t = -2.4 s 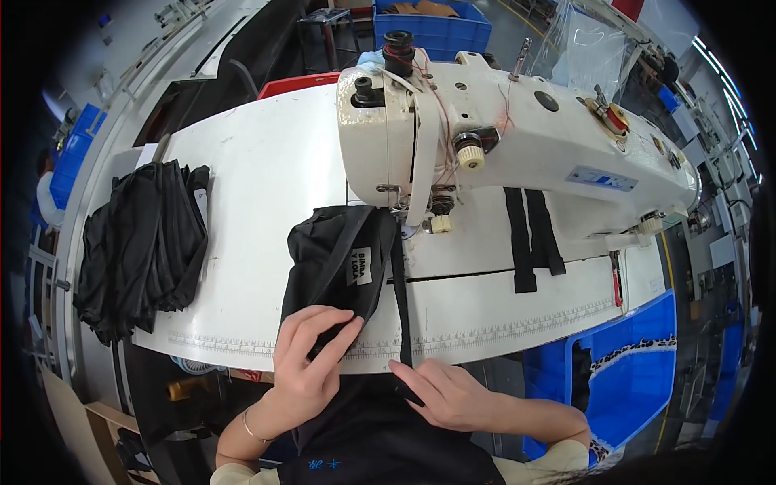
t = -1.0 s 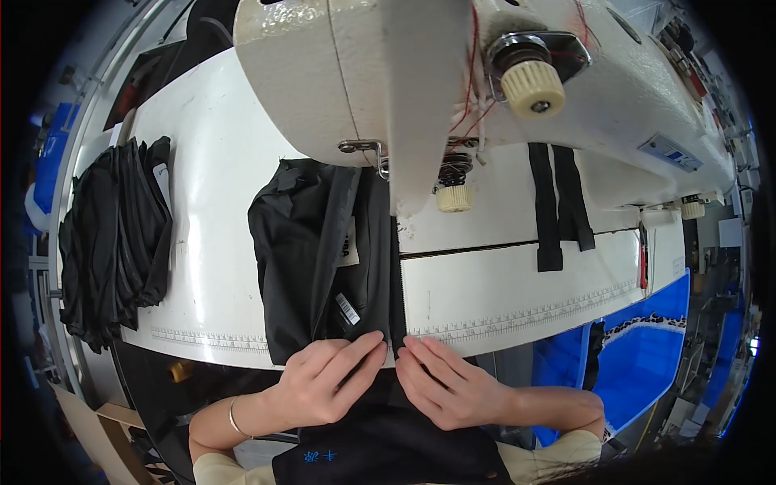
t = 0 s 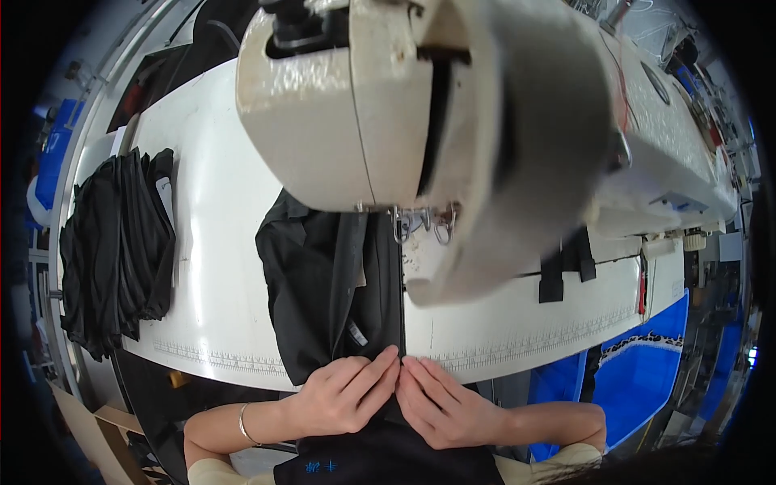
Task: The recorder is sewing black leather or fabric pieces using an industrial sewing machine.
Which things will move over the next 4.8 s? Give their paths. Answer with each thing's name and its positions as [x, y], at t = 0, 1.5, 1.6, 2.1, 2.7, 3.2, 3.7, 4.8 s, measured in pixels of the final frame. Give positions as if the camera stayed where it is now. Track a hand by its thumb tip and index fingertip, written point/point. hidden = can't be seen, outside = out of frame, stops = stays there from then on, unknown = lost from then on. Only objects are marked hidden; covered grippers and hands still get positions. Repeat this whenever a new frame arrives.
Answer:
black fabric pouch: [330, 289] hidden hidden [385, 291] [283, 152] [240, 266] [232, 271] [228, 206]
black zipper tape: [399, 297] hidden hidden [413, 294] [443, 347] [387, 344] [377, 336] [371, 336]
left hand: [370, 383]/[390, 362] [361, 278]/[386, 264] [356, 276]/[380, 261] [355, 287]/[384, 263] [356, 230]/[361, 210] [289, 280]/[297, 272] [357, 291]/[360, 239] [358, 206]/[372, 163]
right hand: [419, 408]/[409, 385] [410, 319]/[404, 291] [396, 318]/[384, 294] [421, 297]/[415, 271] [427, 262]/[407, 239] [356, 305]/[366, 297] [368, 280]/[356, 274] [412, 295]/[410, 277]

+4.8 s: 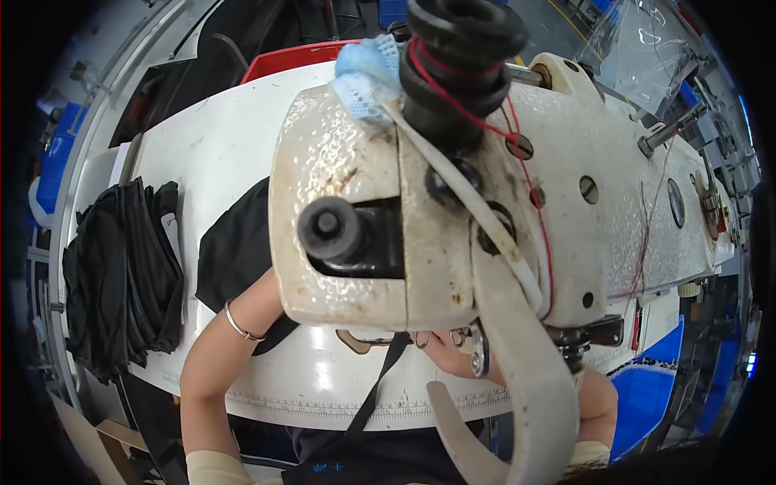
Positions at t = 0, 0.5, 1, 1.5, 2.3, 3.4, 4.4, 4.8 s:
black fabric pouch: [238, 255] [242, 256] [277, 275] [286, 287] [306, 288] [242, 295] [244, 344] [253, 321]
black zipper tape: [378, 382] [380, 383] [402, 354] [402, 354] [402, 354] [398, 385] stops
left hand: [366, 256]/[381, 216] [343, 286]/[370, 246] [217, 327]/[226, 317] [211, 335]/[243, 325] [342, 351]/[357, 332] [351, 329]/[364, 313] [360, 334]/[369, 315] [372, 338]/[387, 318]
right hand: [415, 336]/[414, 320] [432, 335]/[397, 321] [397, 446]/[382, 438] [314, 297]/[308, 281] [334, 368]/[332, 334] [414, 343]/[415, 329] [405, 357]/[410, 345] [420, 358]/[422, 352]

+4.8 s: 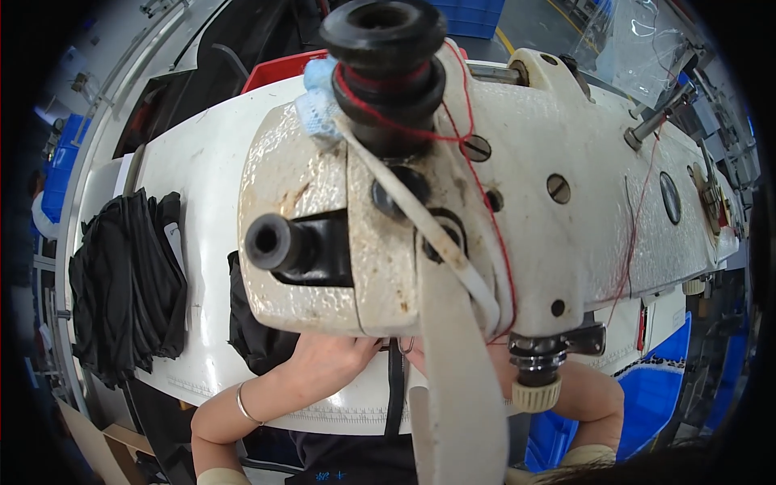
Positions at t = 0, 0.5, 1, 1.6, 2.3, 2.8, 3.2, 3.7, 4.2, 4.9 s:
black fabric pouch: [252, 327] [254, 321] [245, 323] [255, 297] [275, 277] [276, 303] [260, 341] [262, 340] [335, 341] [309, 305]
black zipper tape: [395, 388] [391, 383] [384, 375] [386, 376] [391, 368] [392, 376] [395, 383] [393, 374] [403, 365] [404, 355]
left hand: [369, 342]/[383, 322] [371, 342]/[383, 320] [357, 324]/[376, 303] [367, 326]/[382, 309] [381, 316]/[386, 298] [364, 330]/[387, 309] [370, 352]/[389, 332] [370, 338]/[390, 321] [370, 440]/[370, 433] [278, 370]/[295, 342]
right hand: [419, 361]/[420, 355] [405, 344]/[408, 336] [405, 361]/[391, 326] [413, 349]/[403, 328] [442, 324]/[422, 296] [419, 346]/[411, 334] [418, 366]/[410, 354] [414, 367]/[407, 351] [426, 416]/[410, 404] [429, 416]/[418, 404]

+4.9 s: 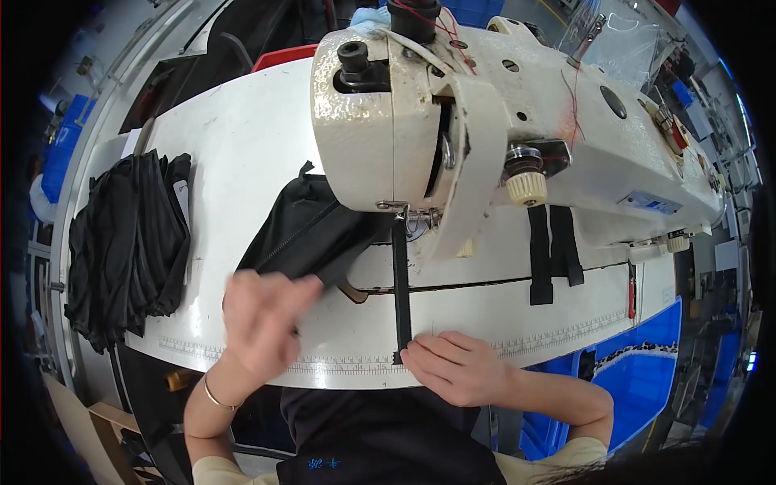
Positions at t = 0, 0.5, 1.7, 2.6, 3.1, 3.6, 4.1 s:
black fabric pouch: [313, 240] [338, 288] hidden hidden hidden [293, 272] [310, 160]
left hand: [276, 310]/[296, 272] [380, 374]/[389, 353] [368, 288]/[378, 272] [357, 293]/[374, 280] [364, 284]/[378, 274] [361, 293]/[385, 269] [364, 252]/[382, 231]
right hand: [424, 373]/[413, 357] [426, 373]/[414, 360] [410, 300]/[416, 295] [424, 306]/[417, 288] [413, 289]/[409, 276] [430, 276]/[420, 261] [431, 271]/[413, 261]

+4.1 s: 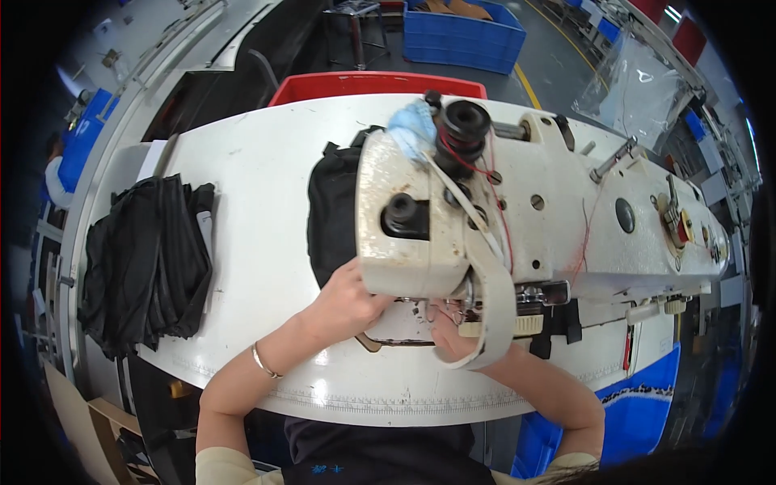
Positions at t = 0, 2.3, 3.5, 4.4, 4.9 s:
black fabric pouch: hidden hidden [140, 283] [302, 327] [273, 349]
left hand: [381, 304]/[400, 287] [223, 381]/[221, 378] [114, 280]/[114, 276] [357, 368]/[342, 342] [253, 331]/[246, 324]
right hand: [442, 323]/[426, 315] [408, 415]/[390, 408] [151, 309]/[139, 279] [307, 435]/[291, 416] [335, 364]/[307, 344]

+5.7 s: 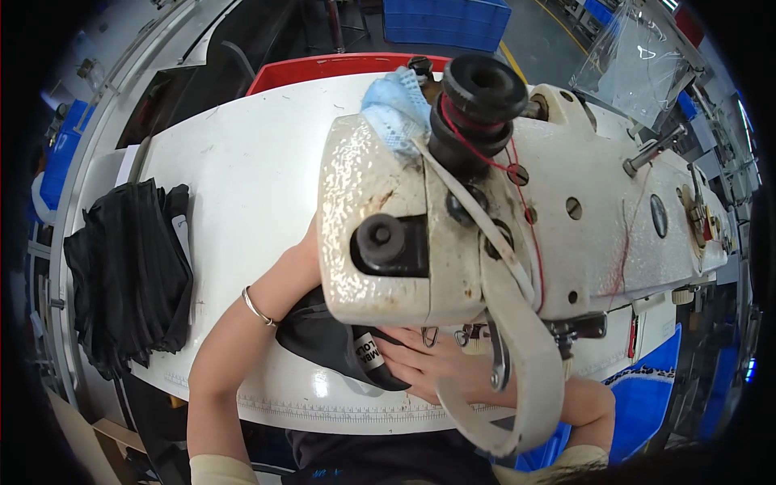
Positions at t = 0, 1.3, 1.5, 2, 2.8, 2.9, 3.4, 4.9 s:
black fabric pouch: [339, 339] [347, 299] [347, 299] [347, 299] [347, 299] [347, 299] [323, 281] [271, 287]
black zipper tape: hidden [462, 393] [452, 428] [401, 468] outside outside outside [421, 364]
left hand: [390, 223]/[393, 207] [476, 384]/[491, 385] [435, 453]/[453, 440] [387, 464]/[381, 456] outside outside [358, 367]/[366, 338] [382, 335]/[401, 314]
right hand: [411, 388]/[384, 358] [450, 464]/[461, 450] [458, 424]/[454, 398] [406, 460]/[411, 456] outside/[387, 473] outside/[388, 473] outside [432, 336]/[427, 319]

